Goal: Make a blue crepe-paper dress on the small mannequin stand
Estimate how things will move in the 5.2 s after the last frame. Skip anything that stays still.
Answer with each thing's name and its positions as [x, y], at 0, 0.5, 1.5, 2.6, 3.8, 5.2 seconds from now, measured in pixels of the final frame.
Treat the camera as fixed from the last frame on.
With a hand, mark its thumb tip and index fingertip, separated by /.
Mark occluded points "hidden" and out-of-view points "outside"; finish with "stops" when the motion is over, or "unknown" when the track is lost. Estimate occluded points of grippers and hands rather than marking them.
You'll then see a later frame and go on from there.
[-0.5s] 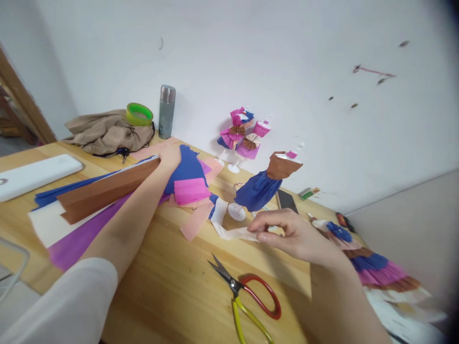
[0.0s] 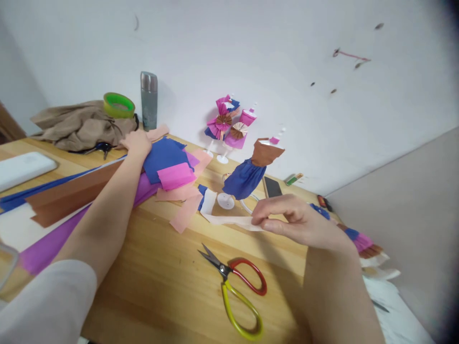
white crepe-paper strip: [222, 220] [236, 218] [255, 170] [254, 166] [230, 199] [236, 207]
right hand: [257, 222]/[255, 230] [271, 233]/[273, 243] [272, 173]/[271, 176] [269, 170]/[267, 173] [272, 182]/[272, 187] [281, 176]/[281, 181]

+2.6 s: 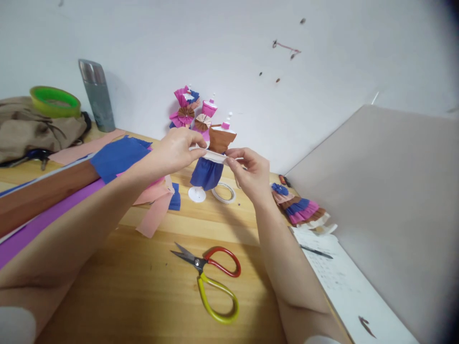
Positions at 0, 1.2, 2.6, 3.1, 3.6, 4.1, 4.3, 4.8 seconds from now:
white crepe-paper strip: [214, 157] [195, 194] [202, 201] [200, 211] [198, 205] [197, 196] [198, 195] [201, 193]
left hand: [206, 150]/[204, 154] [216, 183]/[211, 187] [215, 197]/[210, 196] [224, 194]/[215, 196] [220, 192]/[214, 193] [216, 186]/[209, 190] stops
right hand: [228, 159]/[227, 162] [232, 170]/[233, 176] [238, 163]/[239, 168] [229, 171]/[232, 176] [223, 169]/[234, 177] [223, 171]/[234, 181] [227, 170]/[236, 179] [233, 167]/[239, 175]

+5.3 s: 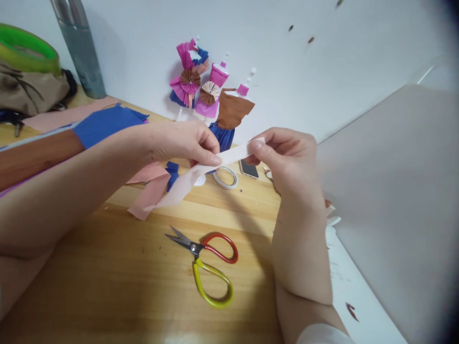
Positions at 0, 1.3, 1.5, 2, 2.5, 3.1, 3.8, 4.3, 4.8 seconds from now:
white crepe-paper strip: [201, 170] [227, 139] [229, 139] [229, 136] [225, 142] [227, 161] [214, 169] [214, 168] [231, 180]
left hand: [221, 167]/[212, 172] [199, 146]/[188, 146] [197, 145]/[188, 145] [197, 143]/[187, 145] [213, 144]/[188, 150] [198, 161]/[189, 164] [194, 169]/[183, 167] [208, 172]/[193, 179] [221, 184]/[223, 182]
right hand: [245, 141]/[251, 153] [288, 133]/[292, 138] [301, 134]/[303, 139] [296, 134]/[298, 140] [293, 132]/[300, 139] [285, 137]/[281, 131] [224, 173]/[223, 177] [231, 171]/[230, 177] [242, 174]/[239, 182]

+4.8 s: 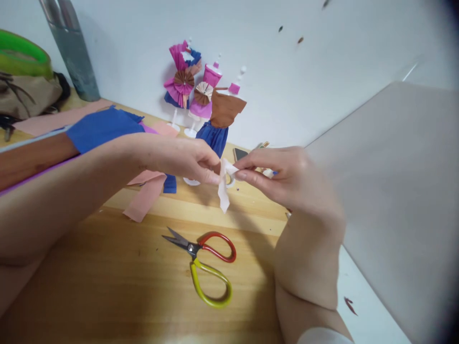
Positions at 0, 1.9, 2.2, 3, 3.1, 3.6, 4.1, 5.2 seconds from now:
white crepe-paper strip: [225, 178] [225, 138] [226, 136] [225, 130] [225, 130] [222, 134] [221, 138] [216, 136]
right hand: [236, 171]/[234, 180] [246, 155]/[255, 165] [244, 154]/[253, 164] [243, 153]/[251, 163] [243, 153]/[250, 163] [242, 155]/[247, 163] [240, 158]/[248, 163] [235, 156]/[243, 161]

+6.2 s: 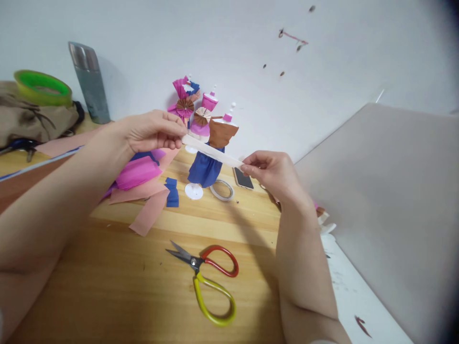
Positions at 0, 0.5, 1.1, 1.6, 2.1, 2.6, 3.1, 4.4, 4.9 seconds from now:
white crepe-paper strip: [217, 156] [216, 158] [214, 162] [216, 164] [215, 188] [212, 172] [218, 174] [222, 180] [168, 166]
left hand: [191, 138]/[183, 136] [195, 149]/[174, 136] [204, 151]/[203, 150] [199, 157]/[197, 160] [205, 179]/[204, 184] [195, 161]/[193, 166] [184, 157]/[180, 158] [174, 170]/[167, 168] [130, 141]/[118, 146]
right hand: [242, 166]/[242, 171] [237, 165]/[244, 173] [231, 167]/[235, 175] [233, 169]/[232, 173] [208, 181]/[212, 185] [221, 176]/[224, 183] [233, 179]/[237, 184] [248, 188]/[253, 192] [220, 203]/[214, 197]

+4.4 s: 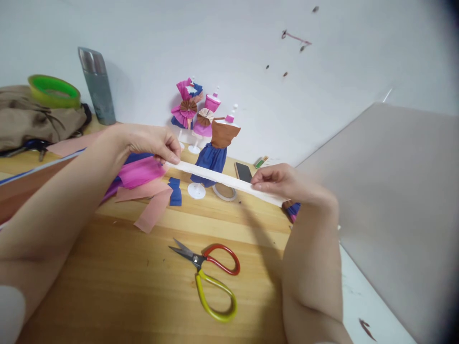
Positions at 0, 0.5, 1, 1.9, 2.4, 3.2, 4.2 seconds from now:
white crepe-paper strip: [224, 180] [171, 166] [139, 106] [172, 127] [187, 168] [216, 159] [207, 178]
left hand: [177, 169]/[171, 167] [137, 141]/[125, 146] [122, 68]/[108, 71] [175, 104]/[166, 106] [188, 162]/[185, 165] [208, 156]/[201, 166] [223, 161]/[217, 163]
right hand: [250, 187]/[255, 192] [222, 202]/[216, 197] unknown

